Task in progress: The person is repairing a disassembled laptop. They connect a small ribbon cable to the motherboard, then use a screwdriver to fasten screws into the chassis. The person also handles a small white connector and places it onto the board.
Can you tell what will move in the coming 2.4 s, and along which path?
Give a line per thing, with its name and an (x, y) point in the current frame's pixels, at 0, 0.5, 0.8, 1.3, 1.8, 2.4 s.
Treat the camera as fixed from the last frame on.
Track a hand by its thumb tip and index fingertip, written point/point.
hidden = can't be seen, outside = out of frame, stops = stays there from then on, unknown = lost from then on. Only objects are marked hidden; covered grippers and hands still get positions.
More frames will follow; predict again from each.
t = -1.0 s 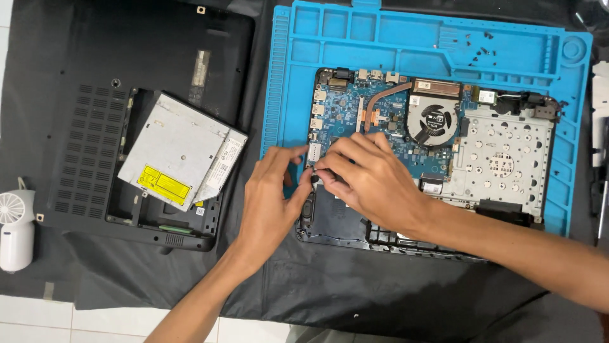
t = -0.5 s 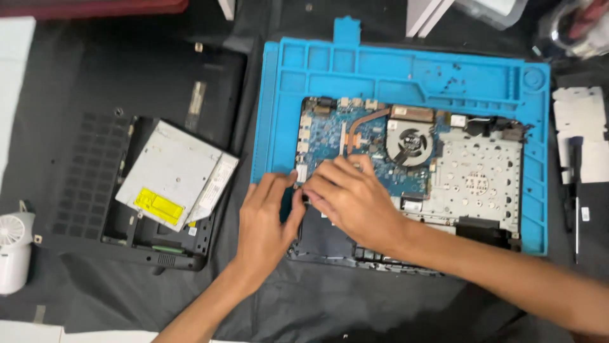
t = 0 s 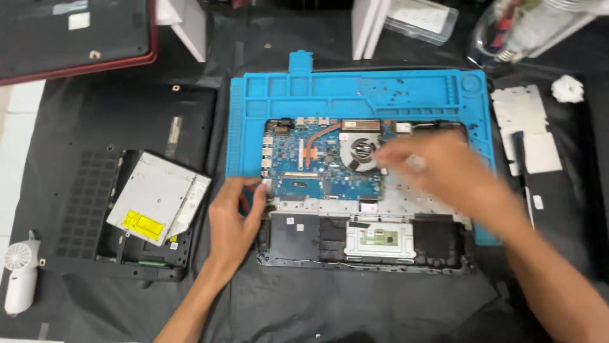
left hand: (263, 189)/(257, 181) (288, 150)/(270, 125) (288, 145)/(274, 124) (281, 144)/(275, 124) (284, 145)/(278, 124) (289, 147)/(280, 122)
right hand: (387, 165)/(376, 153) (453, 122)/(466, 119) (454, 127)/(464, 121) (482, 107)/(475, 106) (474, 122)/(466, 104) (504, 93)/(499, 77)

